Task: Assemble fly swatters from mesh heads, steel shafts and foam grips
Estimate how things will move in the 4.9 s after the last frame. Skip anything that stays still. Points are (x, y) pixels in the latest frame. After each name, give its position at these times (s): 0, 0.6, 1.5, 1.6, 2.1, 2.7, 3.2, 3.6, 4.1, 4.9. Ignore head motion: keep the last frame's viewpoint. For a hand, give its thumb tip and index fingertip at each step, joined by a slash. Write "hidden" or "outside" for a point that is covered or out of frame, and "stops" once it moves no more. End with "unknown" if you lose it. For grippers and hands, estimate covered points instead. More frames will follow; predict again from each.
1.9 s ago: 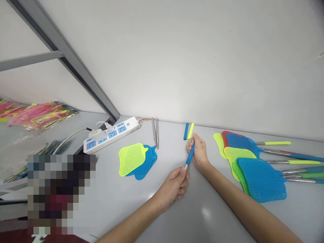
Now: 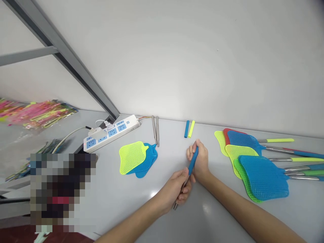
telescopic steel shaft: (184, 186) (185, 181) (188, 172) (188, 172) (189, 178) (187, 178) (187, 181) (187, 182) (186, 178) (192, 171)
blue foam grip: (193, 161) (195, 156) (198, 152) (199, 152) (200, 156) (198, 160) (197, 158) (197, 157) (198, 156) (204, 150)
left hand: (189, 167)/(193, 181) (188, 168)/(192, 181) (187, 166)/(186, 182) (186, 166)/(186, 183) (189, 168)/(188, 185) (190, 171)/(186, 184) (188, 168)/(190, 187) (188, 167)/(191, 187) (186, 167)/(191, 185) (189, 170)/(191, 188)
right hand: (197, 140)/(196, 151) (200, 136)/(198, 147) (205, 134)/(203, 144) (205, 134)/(203, 145) (204, 138)/(203, 148) (204, 143)/(202, 153) (202, 140)/(199, 149) (201, 139)/(198, 148) (205, 138)/(200, 146) (210, 134)/(208, 144)

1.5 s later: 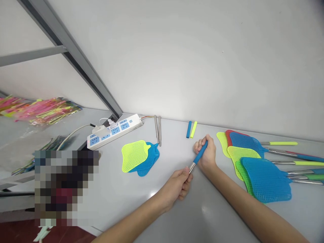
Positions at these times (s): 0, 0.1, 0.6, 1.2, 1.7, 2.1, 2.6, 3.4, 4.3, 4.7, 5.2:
telescopic steel shaft: (190, 172) (190, 172) (191, 178) (189, 178) (189, 181) (188, 181) (188, 178) (194, 171) (194, 171) (194, 171) (191, 161)
blue foam grip: (200, 152) (201, 153) (202, 156) (200, 160) (199, 159) (199, 157) (200, 156) (206, 151) (206, 151) (205, 152) (204, 140)
left hand: (189, 165)/(188, 182) (188, 165)/(188, 182) (191, 168)/(190, 185) (192, 170)/(188, 184) (190, 168)/(192, 187) (190, 167)/(193, 187) (188, 166)/(192, 184) (191, 170)/(193, 187) (192, 170)/(191, 186) (192, 171)/(190, 187) (189, 166)/(190, 181)
right hand: (208, 135)/(205, 145) (207, 135)/(205, 145) (206, 139)/(205, 148) (206, 143)/(205, 153) (204, 140)/(201, 149) (203, 140)/(201, 149) (207, 139)/(202, 147) (213, 135)/(210, 144) (213, 136)/(210, 145) (212, 136)/(210, 146) (194, 141)/(195, 154)

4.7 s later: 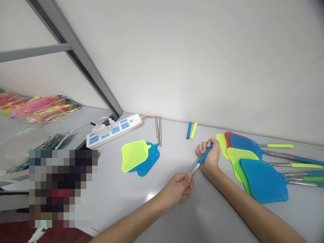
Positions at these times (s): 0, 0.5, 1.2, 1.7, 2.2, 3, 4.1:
telescopic steel shaft: (194, 171) (192, 161) (191, 157) (191, 156) (190, 142) (187, 139) (191, 157)
blue foam grip: (206, 153) (204, 141) (209, 140) (209, 139) (217, 147) (212, 143) (204, 132)
blue mesh swatter head: (143, 157) (143, 157) (146, 156) (148, 154) (164, 157) (193, 194) (188, 192)
neon yellow mesh swatter head: (135, 155) (135, 155) (135, 155) (131, 158) (127, 161) stops
left hand: (193, 171)/(190, 187) (190, 167)/(190, 181) (159, 156)/(161, 155) (158, 149)/(160, 151) (176, 160)/(179, 157) (189, 169)/(188, 168) (191, 167)/(189, 172)
right hand: (212, 137)/(210, 147) (195, 142)/(195, 155) (198, 139)/(198, 151) (199, 139)/(198, 150) (205, 137)/(198, 142) (195, 137)/(191, 139) (197, 139)/(192, 148)

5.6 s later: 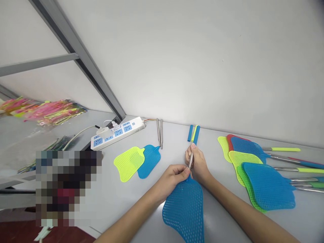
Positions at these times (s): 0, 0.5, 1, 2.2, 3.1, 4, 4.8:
telescopic steel shaft: (191, 160) (193, 160) (206, 159) (208, 155) (207, 156) (208, 155) (195, 161)
blue foam grip: (197, 135) (197, 133) (218, 136) (231, 141) (225, 147) (225, 150) (225, 156)
blue mesh swatter head: (185, 209) (188, 208) (193, 201) (182, 177) (181, 177) (178, 171) (153, 175)
left hand: (191, 169)/(190, 181) (194, 172)/(191, 185) (195, 173)/(193, 172) (181, 162)/(184, 162) (180, 161)/(181, 163) (175, 153)/(181, 156) (188, 168)/(184, 157)
right hand: (193, 144)/(190, 156) (193, 145)/(190, 156) (221, 122)/(219, 131) (226, 131)/(231, 143) (221, 137)/(226, 147) (210, 143)/(216, 155) (205, 145)/(191, 154)

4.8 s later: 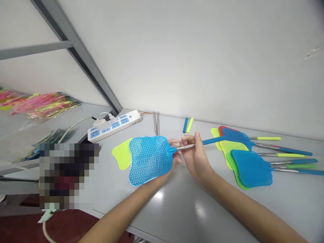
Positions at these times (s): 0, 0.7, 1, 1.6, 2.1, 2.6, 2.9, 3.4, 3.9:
telescopic steel shaft: (188, 146) (185, 160) (189, 160) (200, 156) (199, 154) (187, 161) (187, 158) (193, 156) (181, 162)
blue foam grip: (214, 140) (213, 168) (216, 167) (227, 162) (232, 161) (223, 164) (221, 162) (235, 157) (225, 161)
blue mesh swatter head: (150, 159) (153, 152) (155, 154) (163, 148) (159, 147) (145, 158) (146, 153) (144, 156) (130, 166)
left hand: (182, 152)/(178, 144) (178, 149)/(179, 168) (183, 151)/(185, 169) (186, 146)/(182, 161) (180, 144)/(178, 158) (192, 151)/(194, 170) (188, 148)/(191, 166) (184, 146)/(181, 162) (195, 153)/(190, 172)
right hand: (197, 132)/(184, 141) (186, 151)/(179, 159) (187, 153)/(187, 164) (200, 149)/(197, 154) (202, 149)/(200, 154) (196, 153)/(195, 165) (194, 151)/(190, 160) (207, 150)/(207, 155) (198, 153)/(198, 165)

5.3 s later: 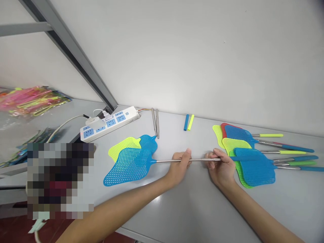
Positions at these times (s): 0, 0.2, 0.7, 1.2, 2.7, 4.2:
telescopic steel shaft: (192, 160) (189, 162) (180, 165) (183, 161) (171, 162) (177, 169)
blue foam grip: (243, 159) (241, 159) (232, 161) (241, 157) (233, 165) (237, 149)
blue mesh swatter head: (130, 166) (123, 172) (113, 175) (111, 172) (99, 163) (91, 203)
left hand: (190, 149)/(183, 165) (196, 154)/(189, 171) (201, 156)/(204, 176) (194, 154)/(186, 169) (198, 154)/(195, 175) (195, 156)/(195, 176)
right hand: (214, 150)/(215, 159) (210, 152)/(212, 162) (202, 154)/(204, 167) (211, 151)/(211, 158) (203, 153)/(199, 165) (213, 148)/(213, 155)

